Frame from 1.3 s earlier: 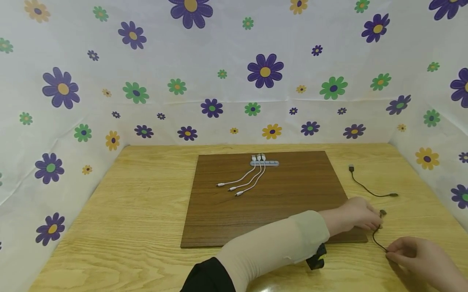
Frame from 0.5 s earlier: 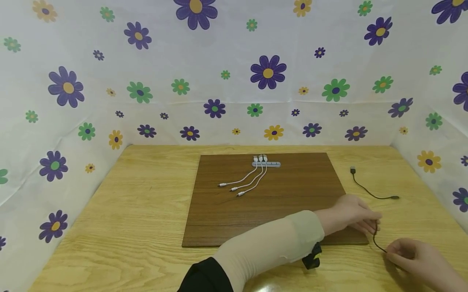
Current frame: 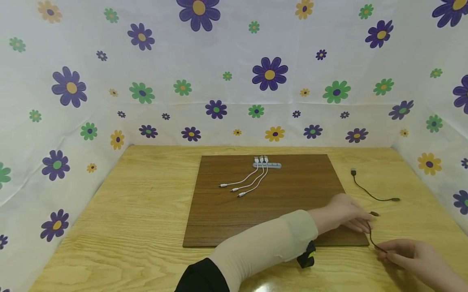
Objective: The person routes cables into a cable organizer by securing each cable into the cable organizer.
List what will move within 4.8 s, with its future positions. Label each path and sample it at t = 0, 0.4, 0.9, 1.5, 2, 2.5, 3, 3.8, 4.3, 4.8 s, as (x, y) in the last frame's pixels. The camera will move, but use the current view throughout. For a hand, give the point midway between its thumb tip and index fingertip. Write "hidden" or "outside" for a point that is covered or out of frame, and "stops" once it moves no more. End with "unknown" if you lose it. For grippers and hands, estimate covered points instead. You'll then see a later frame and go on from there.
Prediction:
short black USB cable: (370, 234) (366, 232) (361, 229) (353, 224) (344, 218) (330, 208) (321, 204) (305, 192) (296, 190) (291, 187)
left hand: (356, 215) (350, 214) (346, 210) (336, 201) (323, 194) (312, 185) (301, 179) (286, 169) (279, 169) (274, 168)
right hand: (362, 241) (359, 239) (353, 237) (345, 235) (335, 230) (323, 222) (312, 216) (297, 203) (289, 200) (284, 198)

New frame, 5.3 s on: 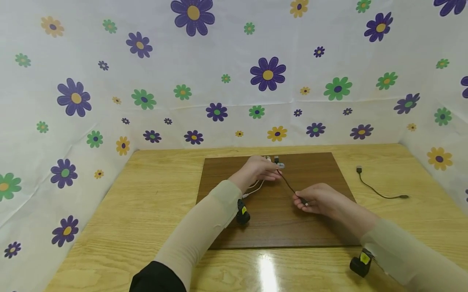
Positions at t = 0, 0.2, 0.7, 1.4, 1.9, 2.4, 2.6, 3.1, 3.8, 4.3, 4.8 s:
short black USB cable: (288, 184) (286, 182) (285, 179) (284, 175) (286, 174) (285, 174) (285, 175) (287, 173) (287, 172) (288, 174) (288, 178)
left hand: (271, 166) (269, 165) (268, 164) (266, 164) (261, 161) (264, 162) (265, 163) (263, 163) (262, 161) (262, 161) (264, 164)

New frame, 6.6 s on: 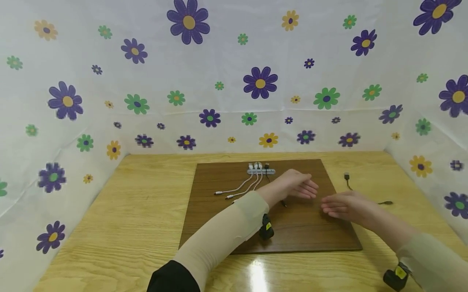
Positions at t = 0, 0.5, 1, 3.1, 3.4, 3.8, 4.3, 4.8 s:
short black USB cable: (353, 191) (353, 191) (353, 191) (353, 191) (358, 194) stops
left hand: (302, 180) (311, 181) (316, 181) (334, 175) stops
right hand: (311, 196) (323, 198) (337, 202) unknown

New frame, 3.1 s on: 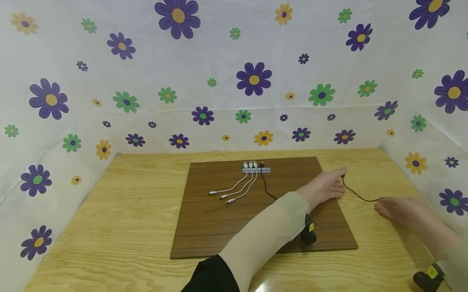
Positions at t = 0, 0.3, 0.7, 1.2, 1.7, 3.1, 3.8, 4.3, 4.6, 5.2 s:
short black USB cable: (359, 195) (358, 195) (358, 194) (355, 196) (355, 195) (330, 194) (318, 195) (310, 195) (305, 194) (294, 191)
left hand: (330, 173) (329, 171) (329, 171) (330, 171) (332, 173) (308, 174) (292, 177) (284, 177) (280, 176) (270, 174)

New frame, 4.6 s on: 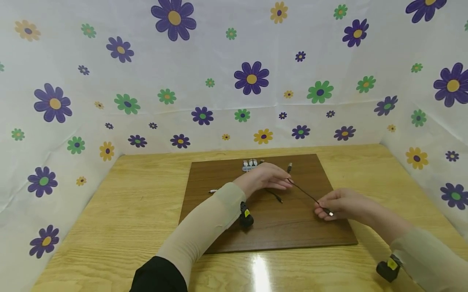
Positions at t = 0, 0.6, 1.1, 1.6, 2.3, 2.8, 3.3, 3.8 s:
short black USB cable: (304, 191) (294, 188) (290, 186) (284, 184) (281, 179) stops
left hand: (279, 174) (270, 172) (265, 170) (259, 169) (258, 164) stops
right hand: (303, 204) (294, 200) (289, 195) (285, 191) (280, 187) (276, 185) stops

